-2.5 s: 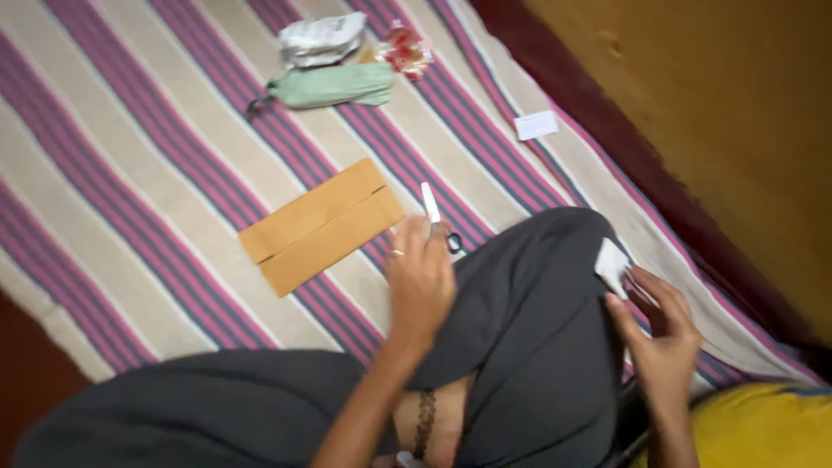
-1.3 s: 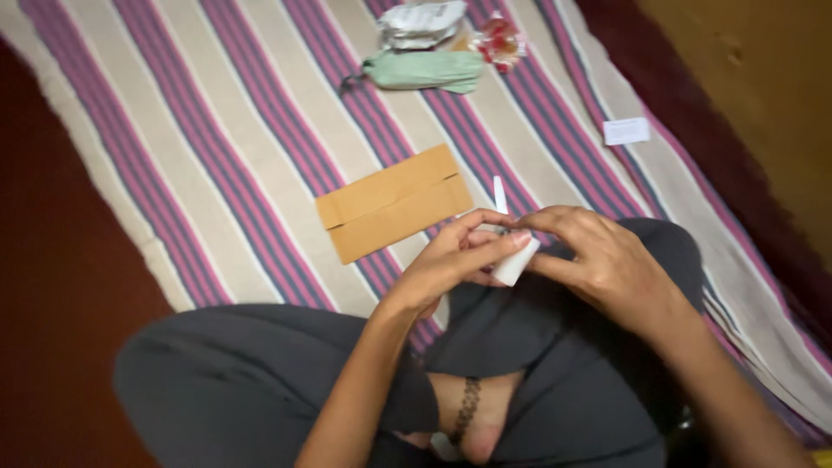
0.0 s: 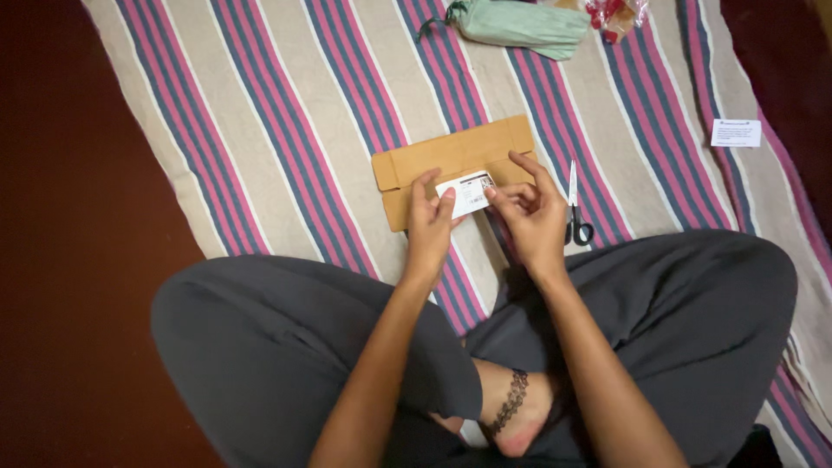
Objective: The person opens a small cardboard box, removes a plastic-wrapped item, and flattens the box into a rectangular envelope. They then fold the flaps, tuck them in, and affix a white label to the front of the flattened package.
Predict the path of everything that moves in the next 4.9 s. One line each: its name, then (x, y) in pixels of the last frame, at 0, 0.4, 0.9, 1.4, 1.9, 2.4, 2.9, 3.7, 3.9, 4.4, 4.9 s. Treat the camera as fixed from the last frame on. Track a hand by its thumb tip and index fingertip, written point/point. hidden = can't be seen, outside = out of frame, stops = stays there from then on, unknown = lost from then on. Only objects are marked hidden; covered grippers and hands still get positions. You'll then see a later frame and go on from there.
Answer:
white shipping label with QR code: (465, 194) (462, 181) (434, 172) (432, 163) (430, 161) (430, 165) (427, 178) (437, 177) (436, 177) (438, 168) (500, 143)
left hand: (449, 192)/(444, 173) (445, 186)/(442, 183) (414, 178)/(412, 182) (414, 167)/(406, 170) (411, 169)/(405, 174) (410, 171)/(403, 176) (408, 185)/(402, 190) (417, 183)/(410, 188) (416, 184)/(410, 189) (418, 173)/(411, 180) (478, 149)/(473, 157)
right hand: (493, 194)/(509, 160) (492, 180)/(488, 175) (459, 166)/(462, 168) (449, 152)/(461, 162) (448, 153)/(460, 161) (446, 154)/(460, 163) (444, 167)/(454, 174) (452, 168)/(463, 173) (451, 168)/(462, 173) (456, 159)/(467, 166) (518, 136)/(523, 143)

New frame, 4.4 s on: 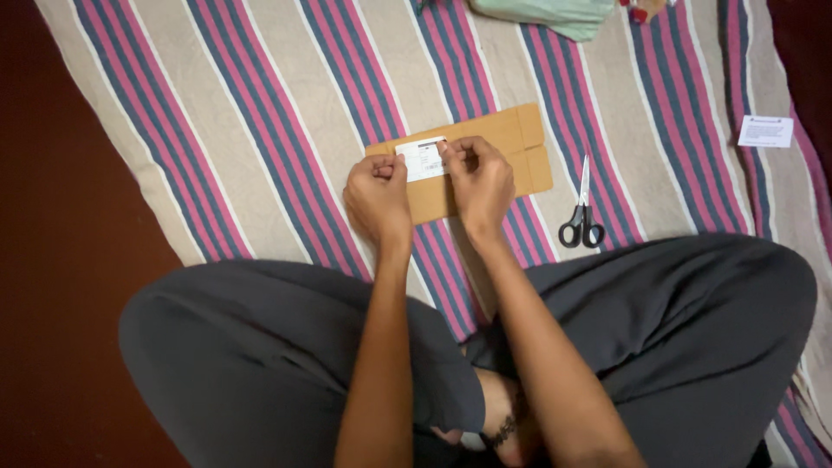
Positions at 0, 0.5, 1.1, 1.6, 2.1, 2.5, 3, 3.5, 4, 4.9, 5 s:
white shipping label with QR code: (422, 159) (498, 128) (497, 124) (495, 122) (501, 120) (506, 124) (495, 125) stops
left hand: (398, 158)/(391, 165) (469, 131)/(462, 140) (462, 127)/(458, 137) (461, 126)/(458, 138) (458, 132)/(435, 125) (494, 158)/(483, 119) (484, 161)/(472, 129) (461, 166)/(452, 127) (399, 163)/(369, 130) (394, 156)/(363, 124) (394, 154)/(363, 122)
right hand: (443, 143)/(455, 151) (515, 117)/(519, 125) (507, 115)/(515, 121) (504, 112)/(516, 119) (530, 98)/(549, 115) (510, 102)/(540, 124) (518, 127)/(539, 133) (459, 155)/(465, 113) (497, 138)/(521, 95) (448, 94)/(476, 42) (448, 94)/(468, 42)

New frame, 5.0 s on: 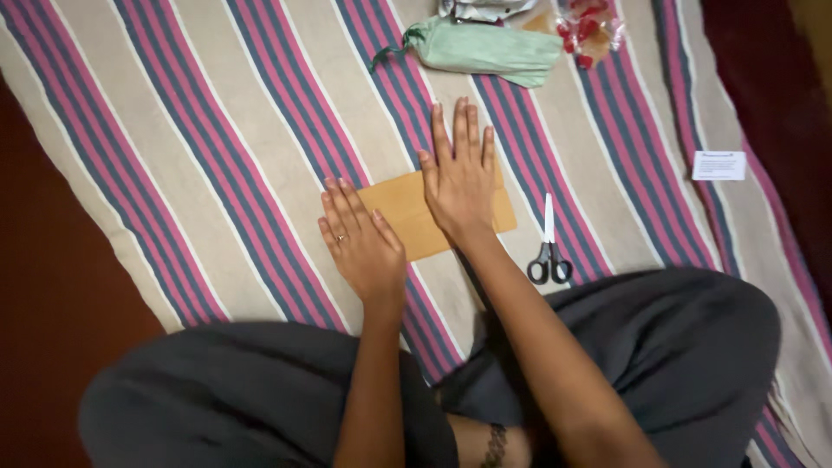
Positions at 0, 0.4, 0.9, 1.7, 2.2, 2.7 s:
left hand: (372, 210)/(341, 181) (372, 206)/(340, 174) (369, 208)/(338, 177) (378, 217)/(335, 184) (386, 250)/(339, 212) (391, 269)/(341, 236)
right hand: (424, 151)/(439, 103) (413, 165)/(436, 111) (431, 183)/(442, 133) (429, 212)/(457, 162) (434, 227)/(463, 177) (431, 253)/(467, 201)

